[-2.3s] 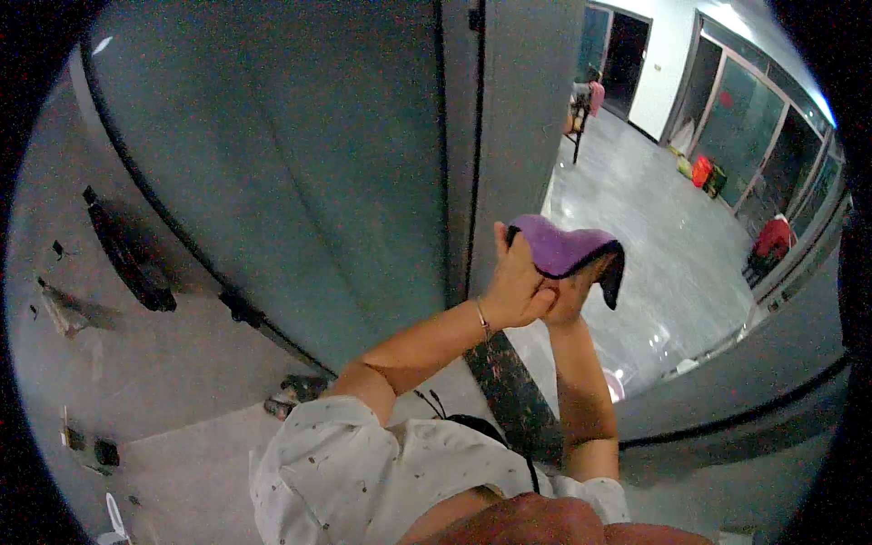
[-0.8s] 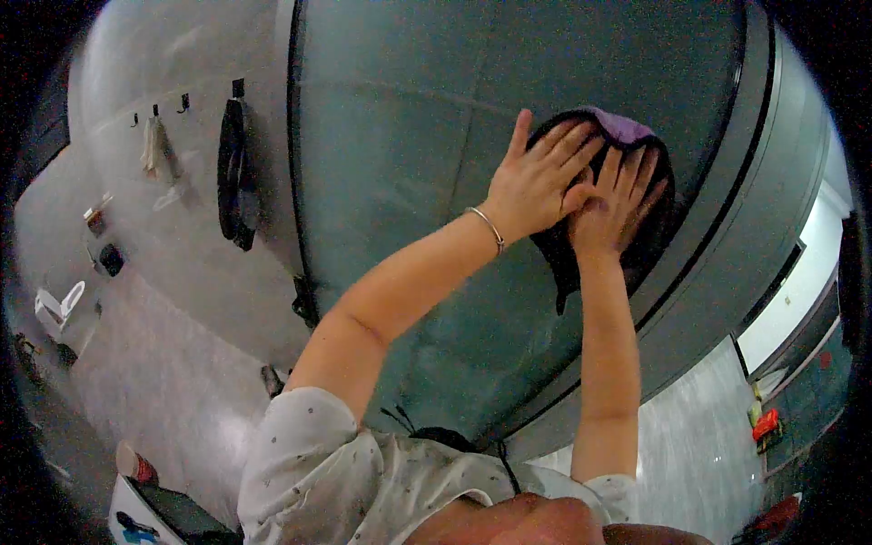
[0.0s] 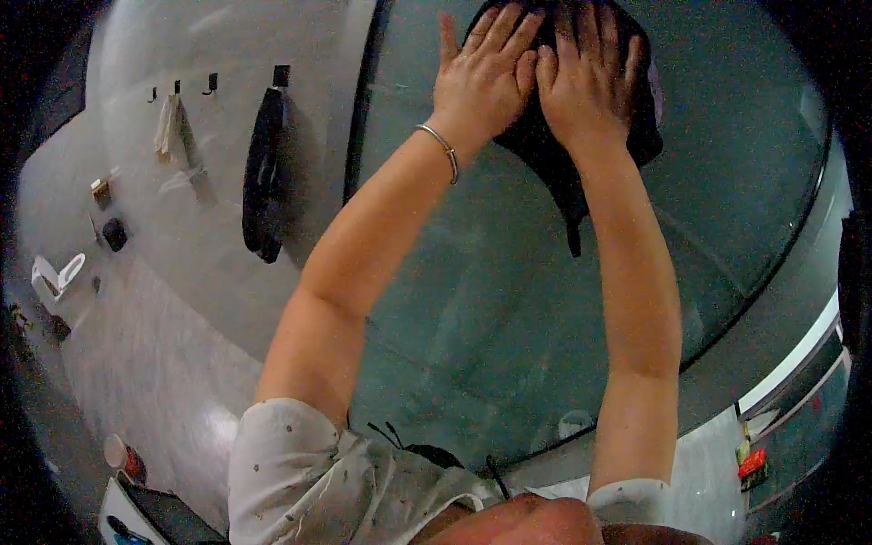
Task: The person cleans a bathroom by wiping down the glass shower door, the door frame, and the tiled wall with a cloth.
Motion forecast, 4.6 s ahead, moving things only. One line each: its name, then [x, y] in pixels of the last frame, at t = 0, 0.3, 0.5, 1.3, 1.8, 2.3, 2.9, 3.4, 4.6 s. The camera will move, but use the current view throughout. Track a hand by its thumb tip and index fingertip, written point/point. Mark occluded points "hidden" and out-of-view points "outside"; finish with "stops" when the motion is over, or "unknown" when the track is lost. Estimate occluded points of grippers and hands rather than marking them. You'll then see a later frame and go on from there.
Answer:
purple and black cleaning cloth: [561, 95] [502, 72] [463, 81] [543, 43] [684, 102] [775, 191] [786, 182] [695, 19] [509, 24]
left hand: [535, 52]/[532, 11] [457, 37]/[448, 2] [420, 52]/[408, 15] outside [674, 51]/[674, 7] [786, 153]/[799, 121] unknown
right hand: [553, 46]/[577, 5] [470, 24]/outside [431, 36]/outside outside [685, 51]/[697, 19] [789, 154]/[806, 132] unknown

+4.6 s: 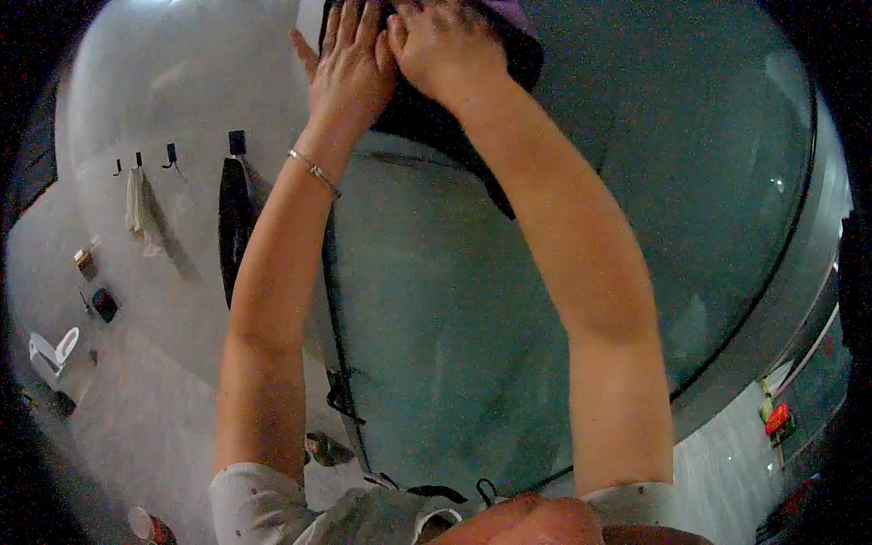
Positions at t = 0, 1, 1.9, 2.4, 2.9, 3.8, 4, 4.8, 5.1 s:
purple and black cleaning cloth: [436, 82] [643, 256] [736, 337] [701, 353] [665, 330] [460, 182] [464, 167] [411, 245] [410, 278]
left hand: [377, 40]/[368, 3] [611, 231]/[612, 175] [739, 318]/[756, 284] [690, 353]/[710, 325] [645, 330]/[663, 304] [437, 181]/[431, 144] [437, 160]/[427, 117] [384, 253]/[364, 219] [387, 291]/[369, 263]
right hand: [393, 17]/outside [637, 243]/[658, 182] [740, 315]/[762, 285] [694, 349]/[709, 329] [650, 326]/[663, 313] [445, 172]/[454, 134] [445, 146]/[448, 99] [389, 246]/[378, 202] [394, 283]/[384, 244]

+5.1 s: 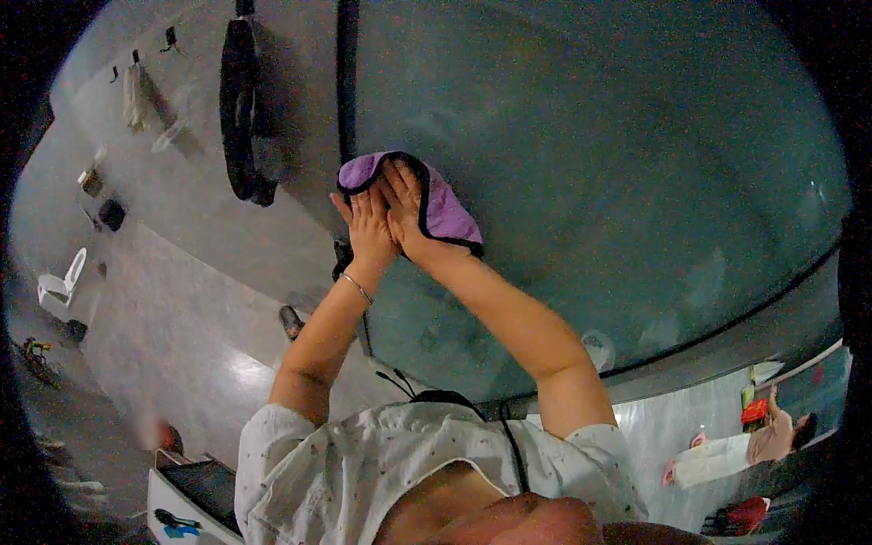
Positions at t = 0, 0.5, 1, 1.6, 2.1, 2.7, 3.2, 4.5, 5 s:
purple and black cleaning cloth: [411, 200] [412, 188] [443, 183] [462, 197] [454, 254] [412, 265] [334, 228] [303, 223] [302, 243]
left hand: [391, 208]/[374, 182] [401, 196]/[379, 161] [437, 191]/[435, 153] [447, 204]/[455, 182] [430, 255]/[452, 241] [383, 261]/[397, 252] [321, 232]/[322, 219] [303, 237]/[295, 214] [306, 255]/[301, 232]
right hand: [394, 208]/[385, 171] [394, 199]/[387, 166] [429, 195]/[437, 170] [453, 213]/[475, 194] [442, 265]/[482, 257] [399, 269]/[434, 254] [320, 234]/[333, 212] [284, 233]/[285, 210] [285, 255]/[283, 227]

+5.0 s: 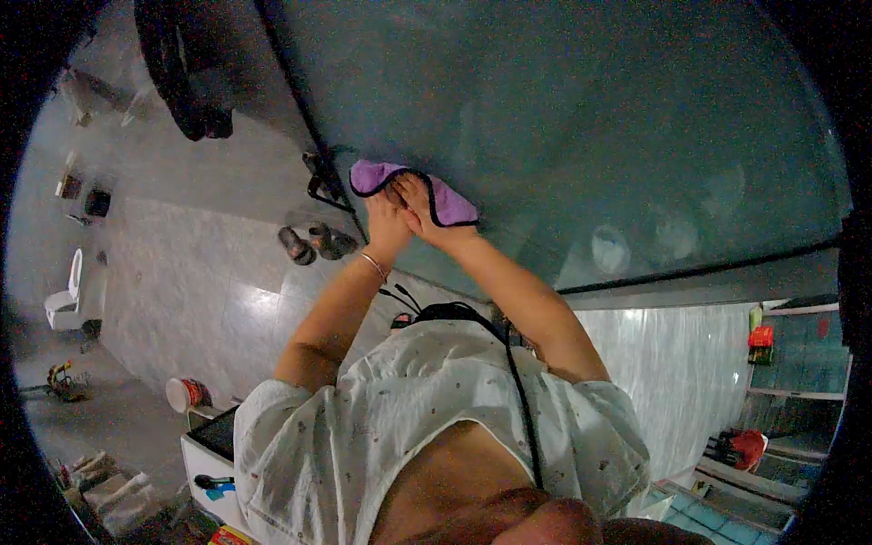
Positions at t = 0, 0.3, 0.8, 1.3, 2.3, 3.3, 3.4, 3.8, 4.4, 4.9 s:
purple and black cleaning cloth: [414, 191] [456, 213] [530, 251] [577, 267] [491, 247] [415, 192] [415, 191] [417, 194] [450, 217] [516, 251]
left hand: [412, 201]/[403, 176] [454, 221]/[458, 203] [527, 258]/[529, 239] [561, 277]/[568, 266] [477, 254]/[475, 236] [422, 191]/[414, 178] [421, 191]/[407, 176] [436, 202]/[422, 178] [458, 225]/[446, 204] [514, 256]/[507, 242]
right hand: [406, 210]/[398, 177] [446, 234]/[444, 204] [527, 264]/[534, 256] [566, 274]/[582, 262] [492, 259]/[492, 250] [395, 193]/[389, 176] [392, 191]/[388, 175] [396, 191]/[389, 177] [441, 215]/[434, 200] [520, 260]/[514, 241]

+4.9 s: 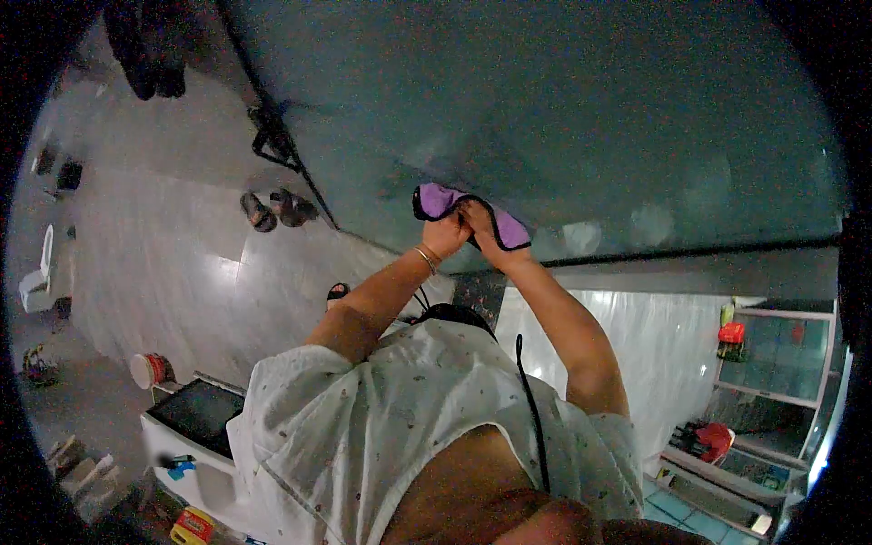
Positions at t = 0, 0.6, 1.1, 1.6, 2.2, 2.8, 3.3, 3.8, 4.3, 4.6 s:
purple and black cleaning cloth: [471, 214] [517, 252] [558, 216] [591, 111] outside hidden outside [443, 103] [432, 149] [506, 122]
left hand: [469, 221]/[463, 206] [509, 262]/[513, 251] [558, 230]/[562, 216] [590, 121]/[591, 90] unknown
right hand: [474, 223]/[468, 201] [513, 264]/[524, 256] [549, 231]/[565, 225] [581, 135]/[613, 104] unknown

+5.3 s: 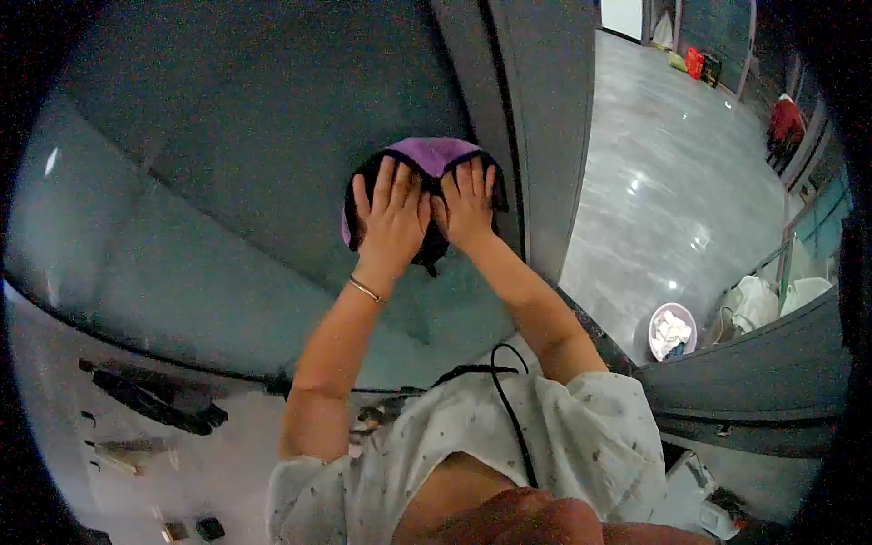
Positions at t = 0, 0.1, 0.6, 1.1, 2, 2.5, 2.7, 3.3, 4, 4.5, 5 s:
purple and black cleaning cloth: [425, 188] [447, 182] [440, 66] outside outside [449, 104] [459, 142] [479, 212] [517, 106] [481, 15] outside
left hand: [427, 194]/[412, 175] [453, 186]/[439, 165] [462, 54]/[442, 21] unknown
right hand: [433, 195]/[441, 166] [452, 183]/[465, 157] [449, 70]/[455, 36] unknown

